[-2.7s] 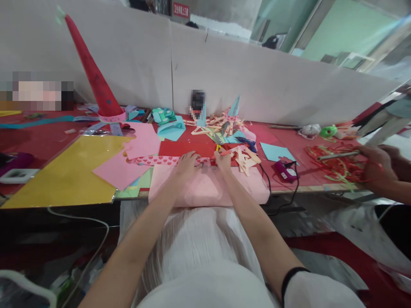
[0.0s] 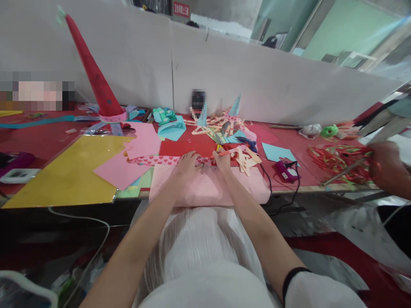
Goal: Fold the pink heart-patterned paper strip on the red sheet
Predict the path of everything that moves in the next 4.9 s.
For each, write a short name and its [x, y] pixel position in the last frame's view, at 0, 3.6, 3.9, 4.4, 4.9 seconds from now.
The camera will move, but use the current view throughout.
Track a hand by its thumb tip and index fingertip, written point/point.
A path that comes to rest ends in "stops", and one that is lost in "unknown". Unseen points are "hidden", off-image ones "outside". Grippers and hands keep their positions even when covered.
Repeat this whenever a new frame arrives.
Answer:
pink-red marker pen: [227, 152] [227, 152] [227, 152] [231, 153] [234, 157]
left hand: [201, 163]/[201, 157] [201, 163]/[204, 158] [201, 163]/[204, 159] [201, 161]/[204, 156] [194, 159]/[191, 157]
right hand: [214, 152]/[218, 155] [215, 152]/[219, 155] [214, 152]/[218, 156] [220, 148]/[221, 153] [234, 149]/[230, 145]

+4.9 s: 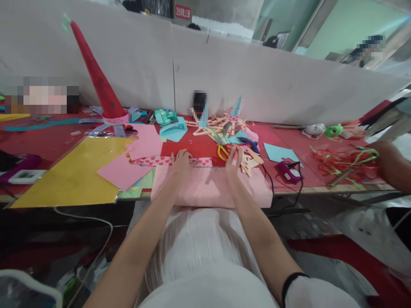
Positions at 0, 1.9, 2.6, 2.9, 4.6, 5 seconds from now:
pink heart-patterned paper strip: [172, 161] [186, 155] [203, 160] [200, 151] [200, 150] [207, 145]
pink-red marker pen: [235, 157] [224, 155] [222, 157] [223, 159] [226, 159] [230, 158]
left hand: [195, 160]/[193, 158] [207, 162]/[204, 157] [196, 149]/[199, 144] [184, 148]/[187, 143] [192, 147]/[190, 146] [185, 144]/[185, 143]
right hand: [235, 150]/[231, 146] [213, 152]/[218, 151] [209, 154]/[215, 152] [217, 147]/[221, 150] [216, 147]/[213, 151] [223, 144]/[217, 149]

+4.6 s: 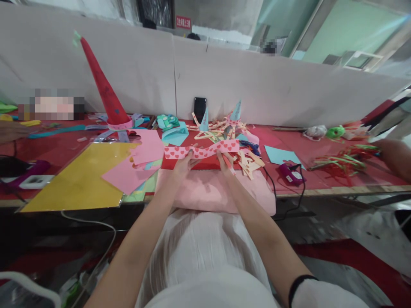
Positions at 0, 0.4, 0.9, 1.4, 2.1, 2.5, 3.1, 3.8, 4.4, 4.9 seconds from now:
pink heart-patterned paper strip: [202, 153] [208, 149] [211, 148] [214, 147] [213, 147] [206, 149] [203, 148] [203, 147] [207, 176] [207, 174]
pink-red marker pen: [227, 162] [231, 160] [235, 159] [237, 159] [236, 158] [235, 159] [234, 158] [235, 158] [226, 161] [226, 160]
left hand: [193, 150]/[192, 149] [187, 148]/[187, 147] [183, 147]/[181, 150] [179, 147]/[181, 148] [179, 147]/[177, 150] [170, 147]/[169, 151] [183, 146]/[180, 150] [168, 146]/[175, 140] [203, 160]/[199, 166] [207, 170]/[207, 167]
right hand: [217, 150]/[214, 155] [224, 148]/[219, 152] [227, 147]/[222, 153] [228, 149]/[223, 153] [229, 148]/[226, 151] [228, 148]/[225, 152] [225, 149]/[225, 150] [232, 146]/[231, 150] [211, 160]/[215, 162] [210, 162]/[215, 163]

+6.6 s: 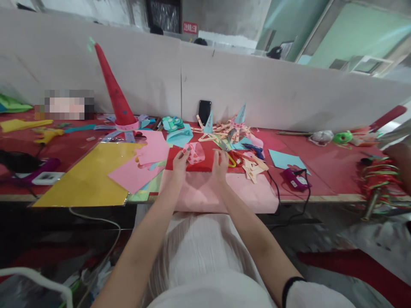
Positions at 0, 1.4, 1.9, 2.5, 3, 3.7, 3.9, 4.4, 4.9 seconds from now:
pink heart-patterned paper strip: [194, 153] [202, 157] [201, 157] stops
left hand: [192, 149]/[187, 154] [202, 157]/[198, 161] [201, 157]/[198, 160] [201, 156]/[198, 161] [201, 155]/[199, 157] [201, 155]/[198, 158] [201, 155]/[198, 159] [201, 155]/[196, 161] [200, 156]/[197, 156]
right hand: [217, 152]/[214, 151] [207, 154]/[205, 155] [206, 154]/[204, 154] [206, 154]/[205, 157] [206, 154]/[205, 156] [206, 155]/[205, 155] [206, 155]/[205, 157] [206, 155]/[205, 157] [203, 157]/[203, 159]

